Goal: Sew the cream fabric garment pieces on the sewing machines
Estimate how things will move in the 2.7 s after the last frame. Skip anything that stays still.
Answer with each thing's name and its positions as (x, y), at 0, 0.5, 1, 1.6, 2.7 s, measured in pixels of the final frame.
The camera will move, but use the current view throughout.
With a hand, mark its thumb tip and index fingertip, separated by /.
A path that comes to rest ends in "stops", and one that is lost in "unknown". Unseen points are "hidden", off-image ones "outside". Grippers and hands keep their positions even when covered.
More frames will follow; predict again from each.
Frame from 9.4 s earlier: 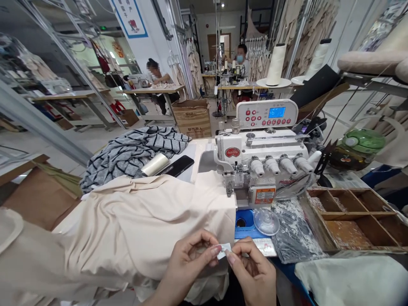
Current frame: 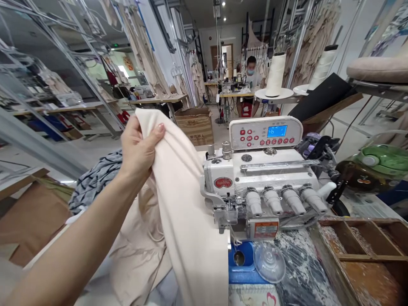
cream fabric garment: (178, 217) (179, 231) (165, 220) (159, 213) (139, 211)
left hand: (171, 124)/(158, 112) (210, 191)/(213, 185) (210, 274)/(228, 262) (206, 255)/(217, 254) (183, 242)/(191, 241)

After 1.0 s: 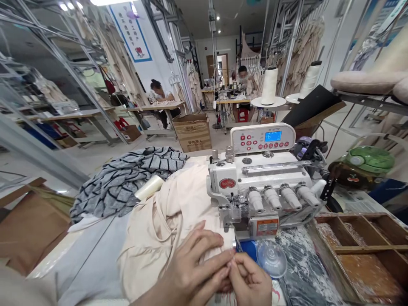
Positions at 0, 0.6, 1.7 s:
cream fabric garment: (173, 221) (168, 214) (149, 214)
left hand: (218, 268)/(234, 256) (213, 251)/(224, 249) (191, 241)/(199, 238)
right hand: (228, 260)/(222, 274) (242, 260)/(229, 252) (243, 249)/(249, 234)

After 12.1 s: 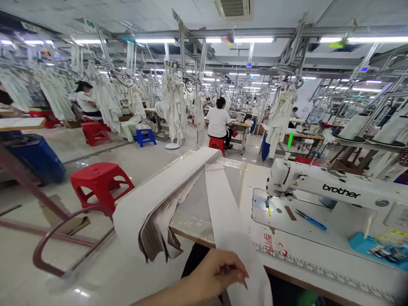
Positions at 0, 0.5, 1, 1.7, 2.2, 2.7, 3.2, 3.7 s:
long cream fabric strip: (231, 229) (268, 233) (263, 224) (263, 218) stops
left hand: (246, 267)/(247, 276) (238, 223)/(244, 211) (237, 219)/(244, 210) (249, 201)/(242, 201) unknown

